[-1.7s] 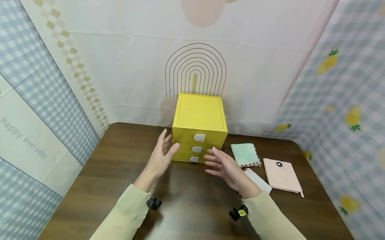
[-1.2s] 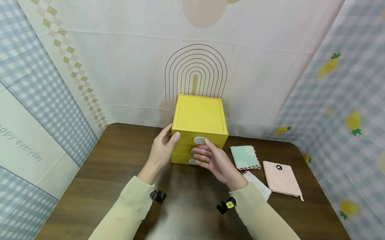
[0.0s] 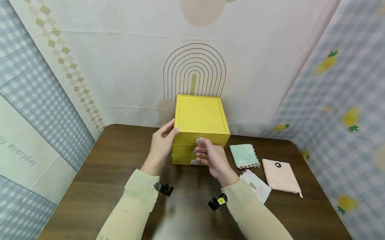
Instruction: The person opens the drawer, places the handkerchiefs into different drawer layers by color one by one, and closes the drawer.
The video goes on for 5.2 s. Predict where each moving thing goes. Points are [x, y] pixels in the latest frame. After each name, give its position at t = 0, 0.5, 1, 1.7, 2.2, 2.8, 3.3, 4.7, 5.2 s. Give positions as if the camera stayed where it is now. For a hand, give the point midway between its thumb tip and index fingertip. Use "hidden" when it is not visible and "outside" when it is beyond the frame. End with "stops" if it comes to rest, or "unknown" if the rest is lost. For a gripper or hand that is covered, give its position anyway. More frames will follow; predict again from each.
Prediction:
yellow top drawer with white handle: [199, 140] [199, 140] [200, 139] [202, 152] [202, 160] stops
white and pink handkerchief with checkered trim: [256, 186] [256, 186] [256, 186] [256, 186] [256, 186] [256, 186] [256, 186] [245, 188] [246, 188]
right hand: [200, 141] [199, 141] [201, 141] [201, 157] [200, 171] [201, 175] [212, 182] [249, 179] [249, 178]

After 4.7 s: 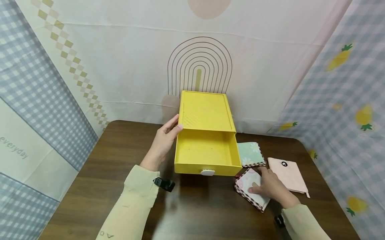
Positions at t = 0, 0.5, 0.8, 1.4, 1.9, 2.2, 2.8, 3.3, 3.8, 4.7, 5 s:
white and pink handkerchief with checkered trim: [251, 188] [251, 188] [251, 188] [252, 192] [258, 186] [273, 164] [267, 130] [221, 133] [211, 141] [208, 146] [203, 148]
right hand: [254, 178] [254, 178] [255, 180] [256, 180] [262, 174] [279, 154] [278, 123] [232, 124] [219, 134] [219, 136] [214, 139]

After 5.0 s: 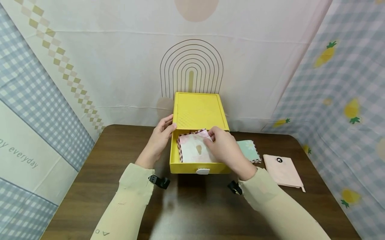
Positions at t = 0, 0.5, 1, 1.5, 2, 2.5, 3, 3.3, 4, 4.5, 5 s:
yellow top drawer with white handle: [201, 167] [201, 167] [201, 167] [201, 167] [201, 167] [201, 167] [201, 166] [201, 164] [200, 152] [200, 145] [199, 137]
right hand: [208, 139] [209, 143] [211, 141] [208, 138] [202, 167] [202, 176] [203, 178] [203, 175] [202, 162] [201, 155] [200, 145]

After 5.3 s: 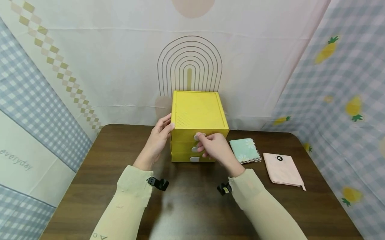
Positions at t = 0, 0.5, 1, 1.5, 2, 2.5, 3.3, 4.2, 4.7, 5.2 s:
yellow middle drawer with white handle: [192, 148] [192, 148] [192, 148] [193, 148] [194, 148] [193, 149] [197, 157] [199, 164] stops
right hand: [198, 141] [199, 143] [201, 151] [201, 152] [198, 150] [198, 151] [199, 164] [202, 178] [203, 180] [202, 182]

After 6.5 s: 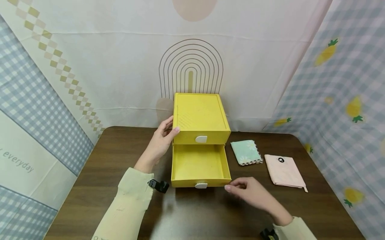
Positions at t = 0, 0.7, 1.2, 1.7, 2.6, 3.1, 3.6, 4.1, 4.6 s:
mint green handkerchief with checkered trim: [247, 153] [245, 152] [244, 152] [243, 154] [242, 159] [242, 159] [243, 160] [251, 157] [254, 151]
right hand: [228, 187] [253, 149] [254, 145] [252, 152] [251, 158] [252, 156] [252, 157] [258, 151] [258, 146]

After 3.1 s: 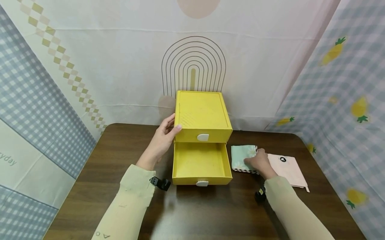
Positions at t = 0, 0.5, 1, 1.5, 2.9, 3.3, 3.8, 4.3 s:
mint green handkerchief with checkered trim: [244, 158] [245, 159] [253, 156] [255, 151] [203, 155] [192, 157] [197, 160] [198, 160]
right hand: [253, 155] [254, 156] [260, 151] [260, 146] [209, 151] [197, 151] [203, 153] [209, 148]

